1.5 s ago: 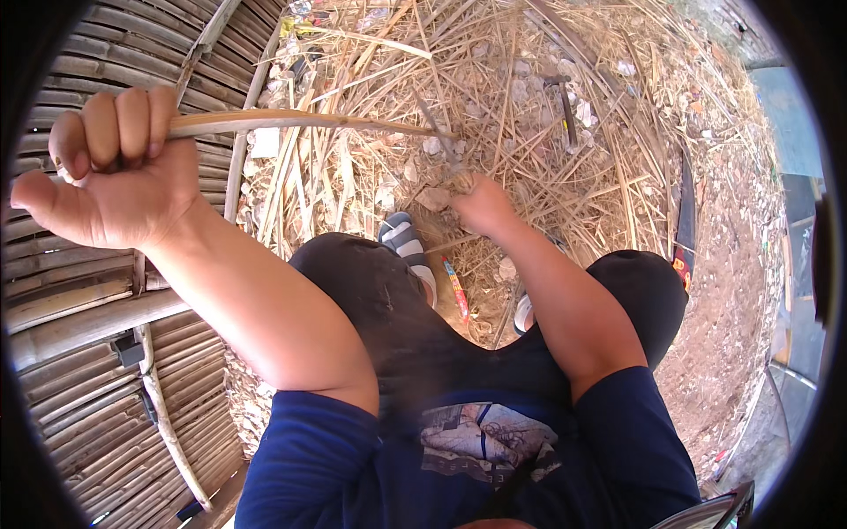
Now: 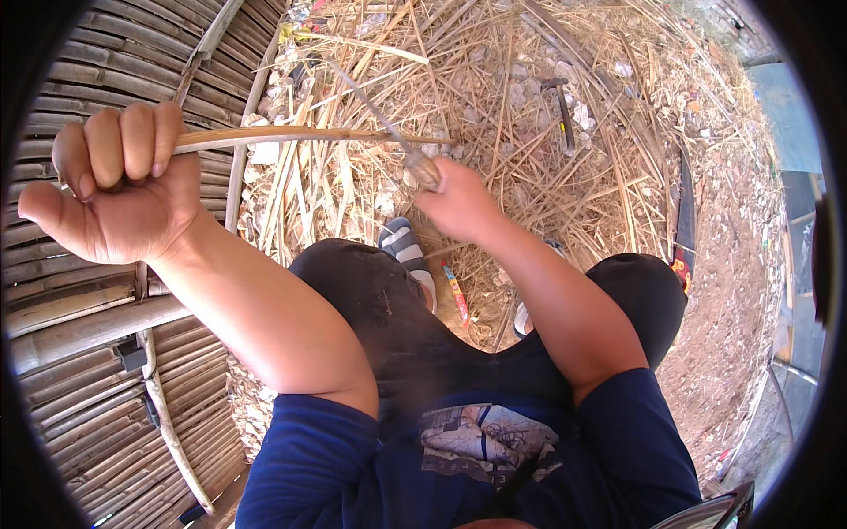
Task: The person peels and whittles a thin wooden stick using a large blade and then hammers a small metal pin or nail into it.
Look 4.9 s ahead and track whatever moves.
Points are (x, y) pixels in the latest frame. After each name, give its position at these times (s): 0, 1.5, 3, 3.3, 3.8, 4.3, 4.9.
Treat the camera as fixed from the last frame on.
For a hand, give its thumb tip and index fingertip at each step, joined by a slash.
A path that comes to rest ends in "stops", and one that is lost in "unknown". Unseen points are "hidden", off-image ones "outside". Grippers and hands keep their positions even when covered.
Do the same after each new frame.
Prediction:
thin bamboo stick: (298, 134) (295, 114) (293, 100) (291, 107) (286, 113) (284, 113) (280, 114)
large blade with wooden handle: (388, 126) (437, 113) (412, 126) (375, 130) (349, 135) (377, 130) (363, 130)
left hand: (30, 226)/(89, 198) (49, 161)/(68, 146) (43, 144)/(127, 75) (49, 137)/(121, 87) (47, 150)/(116, 98) (51, 153)/(117, 104) (52, 145)/(119, 105)
right hand: (419, 199)/(429, 186) (443, 179)/(445, 173) (442, 210)/(450, 192) (416, 222)/(425, 199) (414, 219)/(421, 192) (417, 222)/(432, 207) (409, 220)/(420, 200)

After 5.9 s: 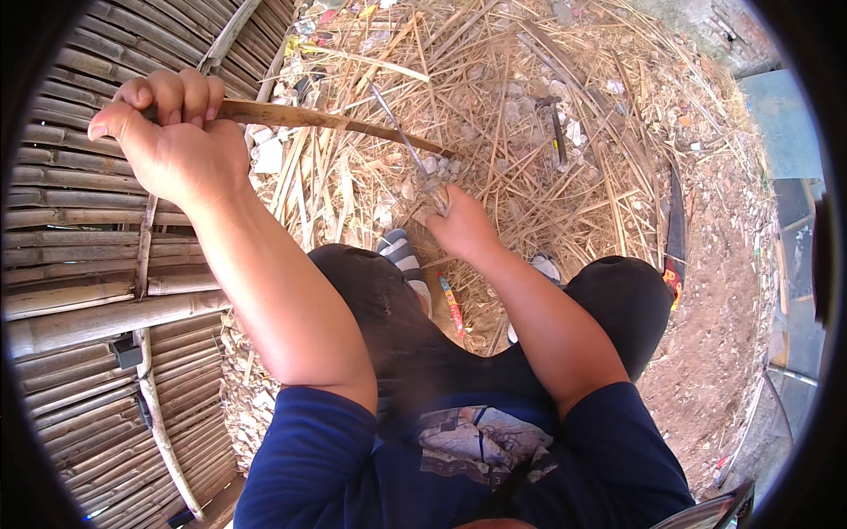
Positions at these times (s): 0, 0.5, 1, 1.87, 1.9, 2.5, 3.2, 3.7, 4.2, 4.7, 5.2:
thin bamboo stick: (308, 118) (313, 119) (305, 119) (314, 116) (316, 118) (271, 156) (275, 145) (265, 149) (251, 158) (245, 159) (252, 161)
large blade with wooden handle: (410, 148) (424, 159) (414, 155) (419, 156) (420, 155) (381, 180) (368, 171) (404, 180) (343, 174) (406, 177) (352, 171)
left hand: (81, 123)/(153, 95) (81, 124)/(152, 90) (81, 128)/(148, 92) (80, 105)/(157, 77) (77, 108)/(155, 78) (59, 117)/(82, 155) (58, 147)/(101, 132) (55, 161)/(100, 141) (60, 179)/(100, 160) (65, 191)/(98, 174) (63, 193)/(97, 172)
right hand: (434, 219)/(445, 205) (441, 224)/(452, 209) (432, 223)/(446, 214) (439, 225)/(450, 211) (439, 224)/(449, 212) (418, 244)/(427, 233) (407, 239)/(416, 223) (433, 237)/(442, 222) (386, 238)/(399, 220) (426, 231)/(438, 220) (400, 227)/(406, 208)

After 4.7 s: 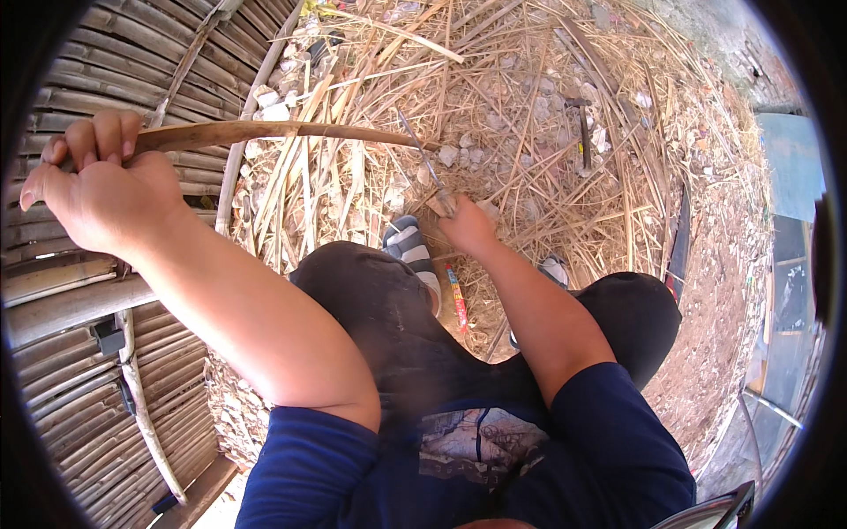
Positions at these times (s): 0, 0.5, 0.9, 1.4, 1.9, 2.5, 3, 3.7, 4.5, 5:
thin bamboo stick: (265, 128) (273, 131) (281, 123) (285, 135) (282, 141) (278, 139) (273, 136) (278, 139) (263, 142) (261, 138)
large blade with wooden handle: (426, 161) (373, 149) (437, 166) (396, 142) (396, 148) (429, 173) (458, 180) (470, 184) (349, 150) (316, 139)
right hand: (443, 221)/(455, 211) (420, 217)/(427, 197) (445, 221)/(456, 211) (415, 214)/(429, 206) (421, 219)/(433, 207) (438, 224)/(447, 208) (473, 235)/(480, 220) (476, 236)/(487, 218) (394, 220)/(403, 203) (387, 221)/(396, 199)

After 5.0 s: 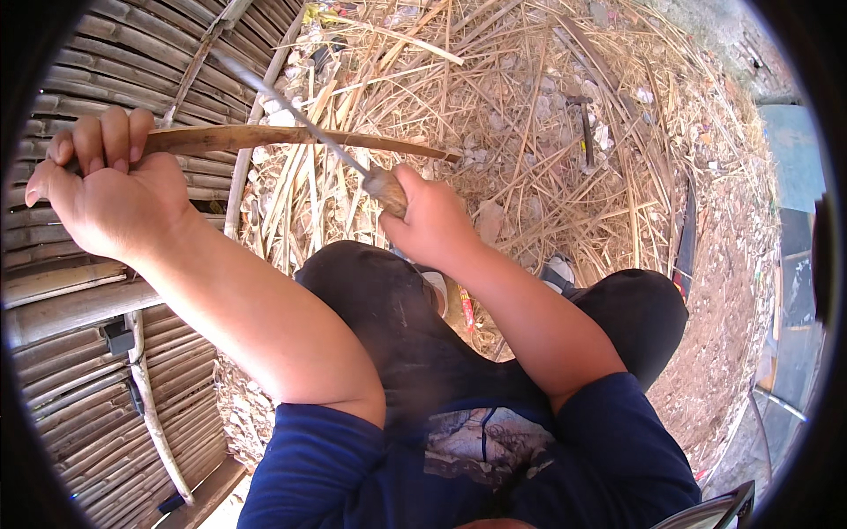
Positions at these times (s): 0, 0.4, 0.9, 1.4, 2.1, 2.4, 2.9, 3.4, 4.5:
thin bamboo stick: (270, 135) (283, 131) (285, 132) (284, 133) (291, 131) (290, 128) (291, 132) (281, 139) (283, 135)
large blade with wooden handle: (324, 139) (406, 143) (431, 160) (329, 146) (325, 155) (450, 169) (414, 166) (438, 170) (435, 173)
left hand: (33, 166)/(75, 142) (42, 153)/(81, 133) (39, 162)/(81, 141) (40, 148)/(76, 139) unknown
right hand: (395, 219)/(404, 197) (426, 212)/(434, 199) (451, 221)/(458, 203) (404, 218)/(413, 194) (406, 218)/(411, 198) (461, 226)/(471, 213) (441, 227)/(448, 212) (439, 224)/(452, 221) (432, 223)/(438, 221)

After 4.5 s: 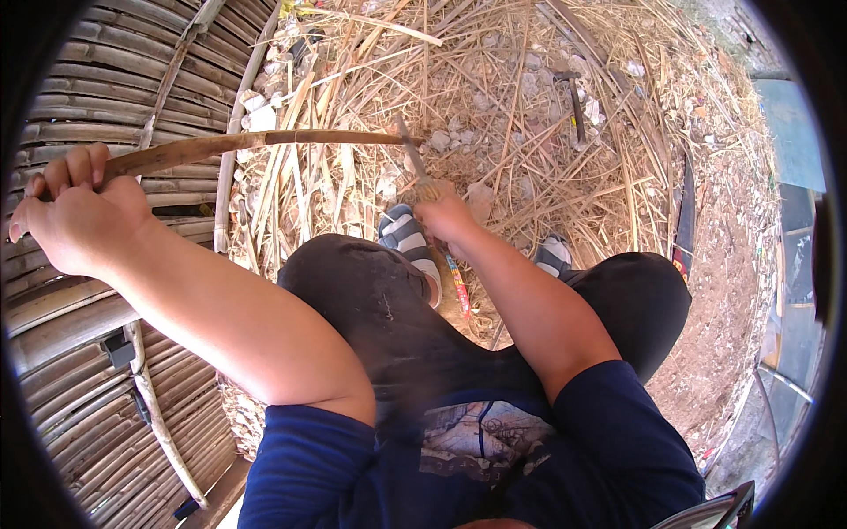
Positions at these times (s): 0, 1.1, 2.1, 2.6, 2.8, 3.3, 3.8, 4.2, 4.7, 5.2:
large blade with wooden handle: (414, 159) (427, 172) (431, 162) (440, 172) (439, 172) (436, 175) (409, 158) (438, 172) (351, 152) (330, 134)
left hand: (36, 185)/(49, 183) (51, 195)/(49, 198) (45, 191)/(53, 184) (54, 197)/(52, 197) (52, 187)/(49, 190) (52, 195)/(51, 198) (31, 215)/(55, 190) (28, 214)/(52, 193) unknown
right hand: (416, 211)/(421, 208) (438, 222)/(448, 208) (430, 204)/(434, 207) (454, 223)/(464, 209) (441, 218)/(443, 220) (440, 224)/(452, 214) (422, 210)/(430, 204) (446, 220)/(453, 208) (391, 216)/(390, 190) (370, 203)/(381, 189)

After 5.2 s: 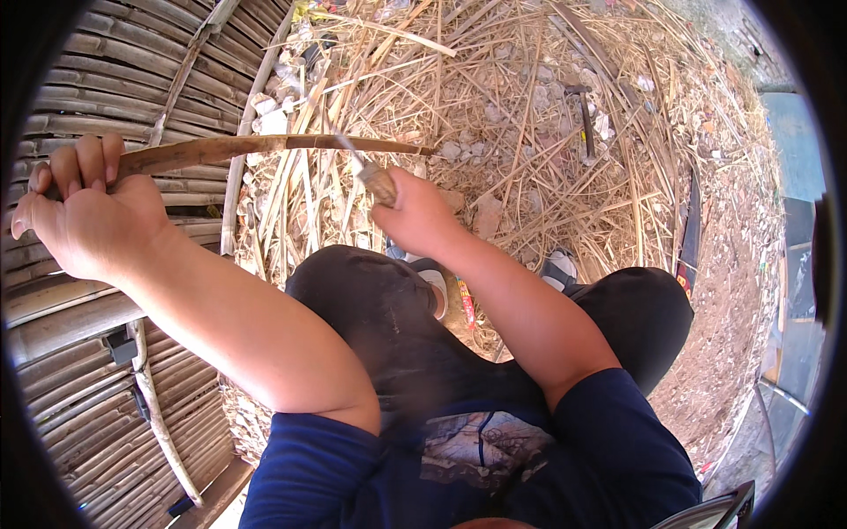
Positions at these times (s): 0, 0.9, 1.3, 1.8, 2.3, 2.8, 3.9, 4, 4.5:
thin bamboo stick: (257, 143) (255, 135) (254, 135) (246, 139) (236, 148) (233, 153) (273, 128) stops
large blade with wooden handle: (344, 142) (354, 143) (329, 128) (391, 133) (317, 149) (340, 147) (447, 69) (401, 94) (354, 141)
right hand: (382, 213)/(393, 198) (388, 218)/(395, 198) (385, 213)/(394, 191) (407, 207)/(419, 195) (377, 230)/(386, 208) (406, 229)/(421, 208) (457, 166)/(465, 150) (426, 205)/(436, 184) (413, 225)/(426, 205)

